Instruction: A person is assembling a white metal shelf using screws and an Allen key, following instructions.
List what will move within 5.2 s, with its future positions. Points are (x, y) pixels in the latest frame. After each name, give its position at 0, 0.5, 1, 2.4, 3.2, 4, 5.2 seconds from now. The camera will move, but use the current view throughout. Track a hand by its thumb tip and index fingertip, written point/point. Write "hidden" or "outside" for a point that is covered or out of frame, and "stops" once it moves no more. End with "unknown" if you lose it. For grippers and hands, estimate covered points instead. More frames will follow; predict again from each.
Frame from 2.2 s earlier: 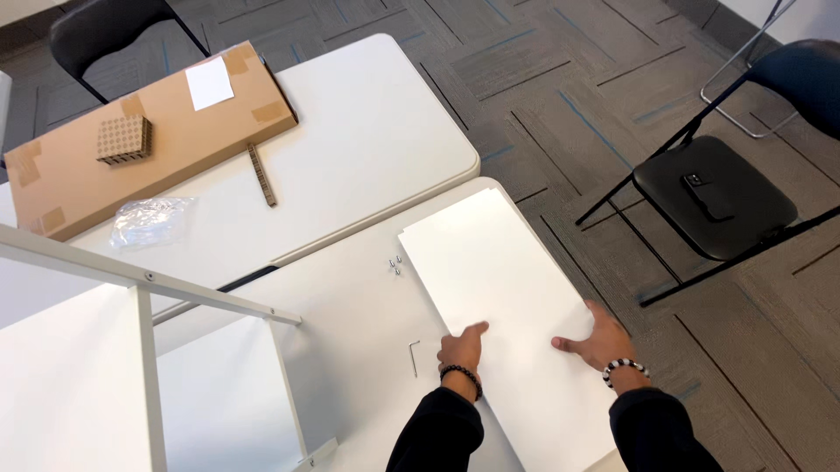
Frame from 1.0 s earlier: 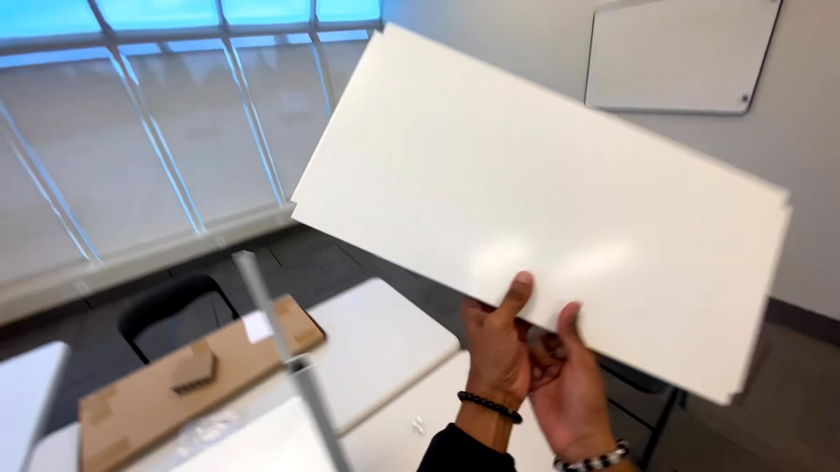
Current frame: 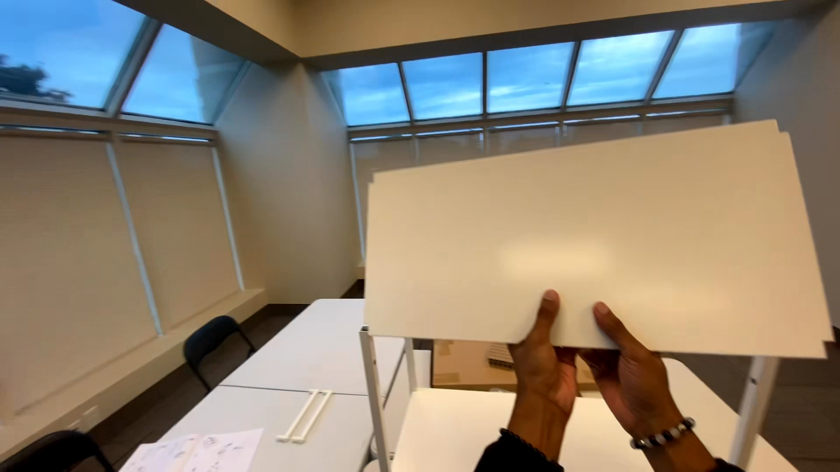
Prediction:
white metal shelf panel: (584, 246) (575, 263) (566, 306) (544, 351) (545, 378) (537, 382) (575, 387)
left hand: (554, 293)/(529, 287) (550, 299)/(524, 296) (549, 333)/(527, 332) (549, 381)/(533, 385) (546, 398)/(540, 409) (578, 400)/(570, 400) (713, 419)/(664, 396)
right hand: (597, 308)/(591, 308) (589, 314)/(593, 305) (585, 343)/(587, 327) (578, 396)/(584, 395) (575, 412)/(584, 417) (583, 409)/(587, 419) outside

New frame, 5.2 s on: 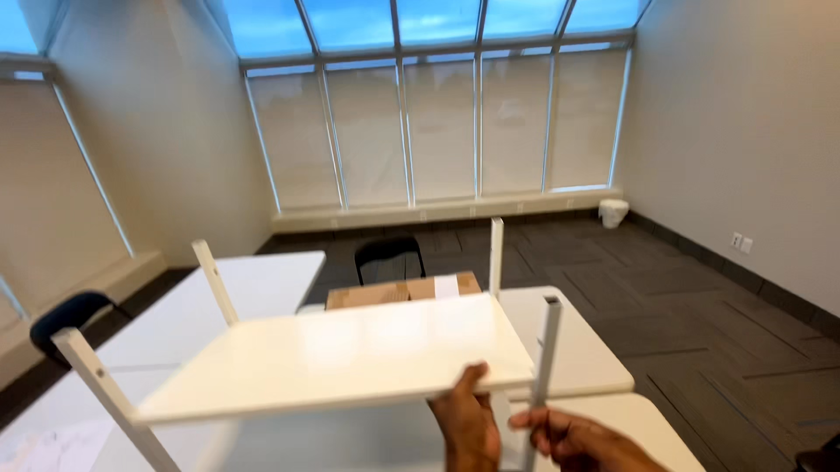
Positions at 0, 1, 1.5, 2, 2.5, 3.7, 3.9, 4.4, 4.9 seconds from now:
white metal shelf panel: (361, 354) (400, 307) (387, 310) stops
silver screw: hidden (580, 334) (575, 356) (569, 331) stops
left hand: (488, 371)/(456, 349) (504, 323)/(465, 303) (501, 328)/(458, 312) (508, 316)/(470, 291) (507, 317)/(470, 296) stops
right hand: (549, 431)/(517, 413) (576, 346)/(568, 319) (568, 370)/(575, 355) (568, 345)/(576, 332) (568, 345)/(573, 331) (572, 340)/(572, 334) (576, 332)/(575, 339) (594, 339)/(580, 337) (576, 325)/(577, 350)

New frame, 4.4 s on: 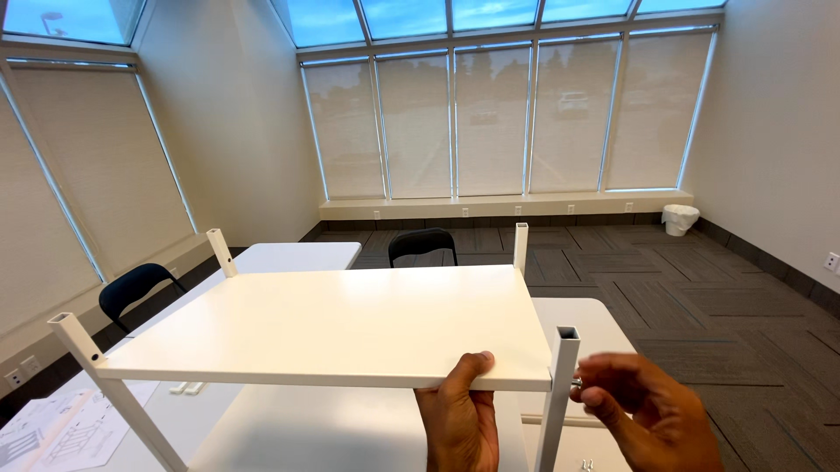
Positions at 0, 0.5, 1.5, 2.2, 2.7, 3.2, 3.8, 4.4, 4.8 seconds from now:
silver screw: (576, 383) (572, 379) (566, 374) (569, 377) (569, 374) (575, 377) (568, 381) (566, 374) (564, 370)
right hand: (593, 389)/(580, 382) (575, 368)/(575, 398) (573, 380)/(565, 374) (589, 380)/(576, 376) (571, 368)/(567, 387) (582, 389)/(581, 363) (545, 414)/(569, 367) (542, 405)/(575, 357) (540, 406)/(573, 359)

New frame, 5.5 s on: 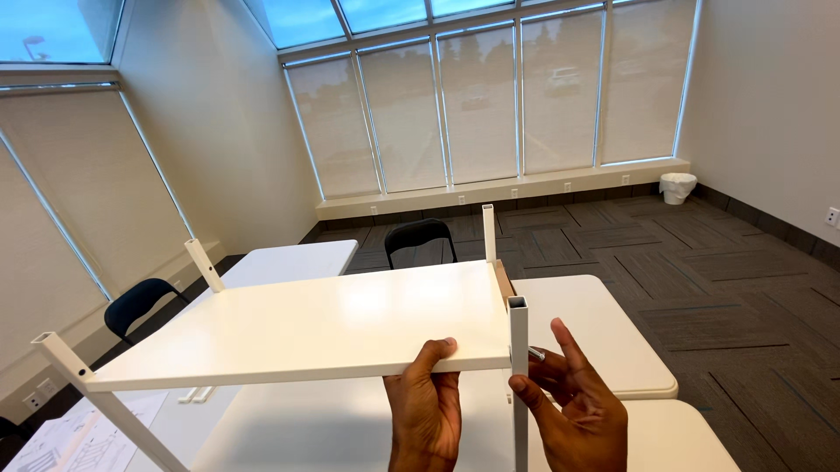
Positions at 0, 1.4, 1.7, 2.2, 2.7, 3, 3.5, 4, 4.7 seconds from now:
white metal shelf panel: (335, 321) (322, 318) (323, 318) (322, 318) (317, 319) (320, 320) (318, 324) (332, 313) (331, 307)
silver screw: (537, 354) (522, 355) (537, 342) (528, 350) (521, 352) (522, 347) (523, 355) (541, 333) (528, 337)
left hand: (453, 340)/(422, 322) (438, 336)/(407, 313) (439, 335)/(411, 321) (435, 336)/(407, 315) (435, 336)/(408, 321) (437, 338)/(411, 325) (436, 341)/(406, 320) (458, 327)/(429, 302) (449, 325)/(425, 312)
right hand: (514, 383)/(555, 325) (522, 365)/(525, 346) (544, 357)/(551, 338) (537, 359)/(543, 341) (518, 364)/(523, 343) (519, 356)/(518, 342) (519, 360)/(519, 347) (538, 342)/(538, 331) (504, 364)/(529, 320)

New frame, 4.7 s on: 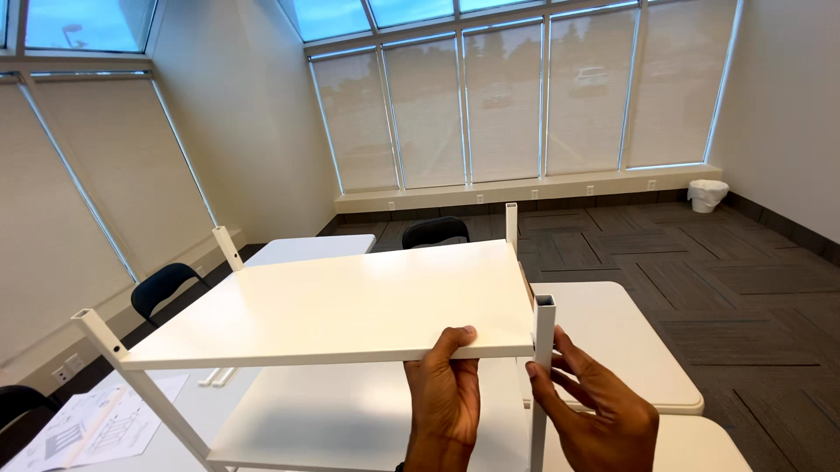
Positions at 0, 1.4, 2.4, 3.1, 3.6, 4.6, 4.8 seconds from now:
white metal shelf panel: (354, 304) (381, 308) (390, 299) (369, 287) stops
silver screw: (556, 346) (556, 340) (581, 337) stops
left hand: (475, 329)/(449, 314) (489, 327)/(468, 328) (400, 326)/(410, 320) (393, 318)/(375, 311) (396, 317)/(383, 324) stops
right hand: (532, 373)/(560, 329) (547, 359)/(576, 325) (524, 299)/(522, 298) (529, 303)/(522, 300) (608, 326)/(590, 310) (580, 340)/(582, 335) (582, 336)/(584, 340)

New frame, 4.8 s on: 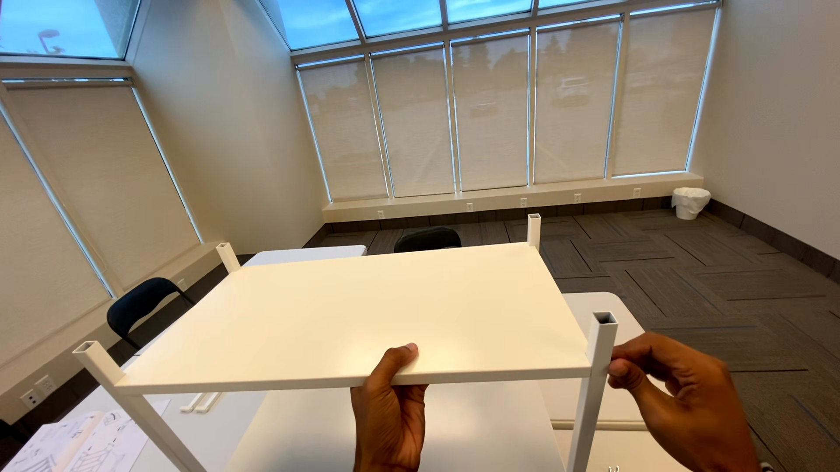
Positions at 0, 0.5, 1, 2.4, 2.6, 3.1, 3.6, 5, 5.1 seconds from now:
right hand: (611, 365)/(613, 369) (638, 341)/(615, 387) (630, 340)/(620, 391) (618, 352)/(605, 363) (617, 340)/(614, 386) (615, 349)/(605, 358) (615, 366)/(601, 354) stops

